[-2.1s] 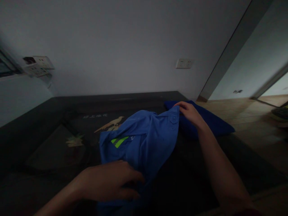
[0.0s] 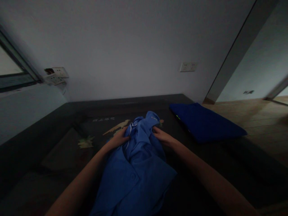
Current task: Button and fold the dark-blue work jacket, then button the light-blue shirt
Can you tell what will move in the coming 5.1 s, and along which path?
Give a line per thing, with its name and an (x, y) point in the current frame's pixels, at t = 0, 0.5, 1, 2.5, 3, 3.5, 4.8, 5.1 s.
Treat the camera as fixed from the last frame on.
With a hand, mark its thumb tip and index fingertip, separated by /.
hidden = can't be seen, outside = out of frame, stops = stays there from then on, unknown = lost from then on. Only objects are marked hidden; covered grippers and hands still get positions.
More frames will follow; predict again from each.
light-blue shirt with neon stripes: (136, 165) (138, 165) (134, 151) (134, 141) (156, 157) (157, 168) (142, 172) (140, 175)
left hand: (132, 136)/(131, 127) (129, 139)/(134, 129) (95, 130)/(94, 121) (128, 145)/(132, 143) (139, 176)/(144, 176) outside/(166, 209) unknown
right hand: (147, 135)/(145, 127) (152, 130)/(150, 120) (180, 114)/(179, 110) (196, 140)/(193, 142) unknown

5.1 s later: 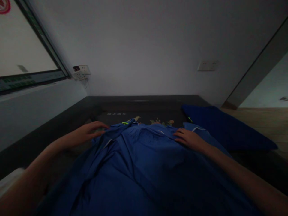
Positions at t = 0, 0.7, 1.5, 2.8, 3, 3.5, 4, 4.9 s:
light-blue shirt with neon stripes: (146, 169) (152, 167) (152, 158) (149, 162) (150, 161) (144, 151) (143, 147) (148, 154)
right hand: (176, 138)/(173, 135) (173, 126)/(173, 124) (169, 113)/(168, 110) (150, 124)/(149, 120) (151, 117)/(152, 113) (146, 113)/(148, 111) (146, 110)/(146, 107) (132, 131)/(129, 129)

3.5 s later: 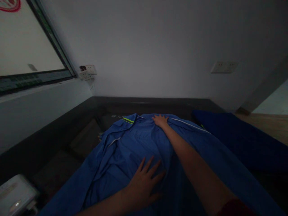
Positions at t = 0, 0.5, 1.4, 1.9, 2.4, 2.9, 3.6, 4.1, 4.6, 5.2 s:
light-blue shirt with neon stripes: (151, 162) (150, 157) (156, 167) (160, 168) (156, 179) (154, 176) (154, 172) (162, 175) (162, 180) (162, 175)
left hand: (159, 197)/(168, 172) (163, 183)/(166, 161) (89, 174)/(83, 160) unknown
right hand: (153, 117)/(155, 115) (153, 114)/(153, 110) (139, 140)/(135, 136) (178, 156)/(175, 142) (180, 142)/(175, 133) (150, 132)/(147, 131) (132, 124)/(130, 122) (149, 119)/(146, 113) (152, 125)/(150, 119) (136, 127)/(135, 123)

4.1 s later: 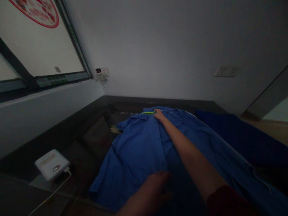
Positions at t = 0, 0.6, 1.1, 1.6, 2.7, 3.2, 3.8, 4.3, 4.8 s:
light-blue shirt with neon stripes: (164, 159) (165, 162) (164, 160) (163, 158) (161, 146) (161, 149) (160, 148) (160, 145) (159, 142)
left hand: (170, 195)/(175, 181) outside/(168, 196) (91, 190)/(101, 172) unknown
right hand: (155, 115)/(152, 110) (157, 121)/(155, 115) (143, 122)/(142, 118) (144, 122)/(144, 118) (146, 126)/(147, 121) stops

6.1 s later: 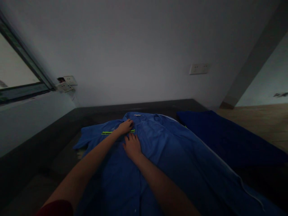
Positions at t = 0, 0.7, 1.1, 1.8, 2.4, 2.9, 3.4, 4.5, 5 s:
light-blue shirt with neon stripes: (142, 165) (144, 178) (145, 180) (143, 179) (137, 186) (141, 184) (137, 193) (133, 174) (133, 163)
left hand: (132, 127)/(133, 125) (138, 131)/(137, 127) (138, 131)/(138, 125) (137, 131)/(137, 127) (162, 127)/(164, 123) (172, 133)/(167, 123) unknown
right hand: (123, 143)/(126, 137) (155, 158)/(152, 157) (263, 195)/(258, 188) (282, 213)/(285, 212) outside outside outside (191, 191)/(188, 190) (175, 135)/(174, 137)

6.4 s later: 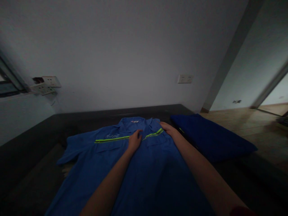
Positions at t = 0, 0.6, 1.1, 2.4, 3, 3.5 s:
right hand: (153, 123)/(153, 125) (163, 116)/(167, 114) (181, 125)/(177, 123) (179, 129)/(185, 128) (186, 132)/(187, 128) (187, 132)/(189, 127)

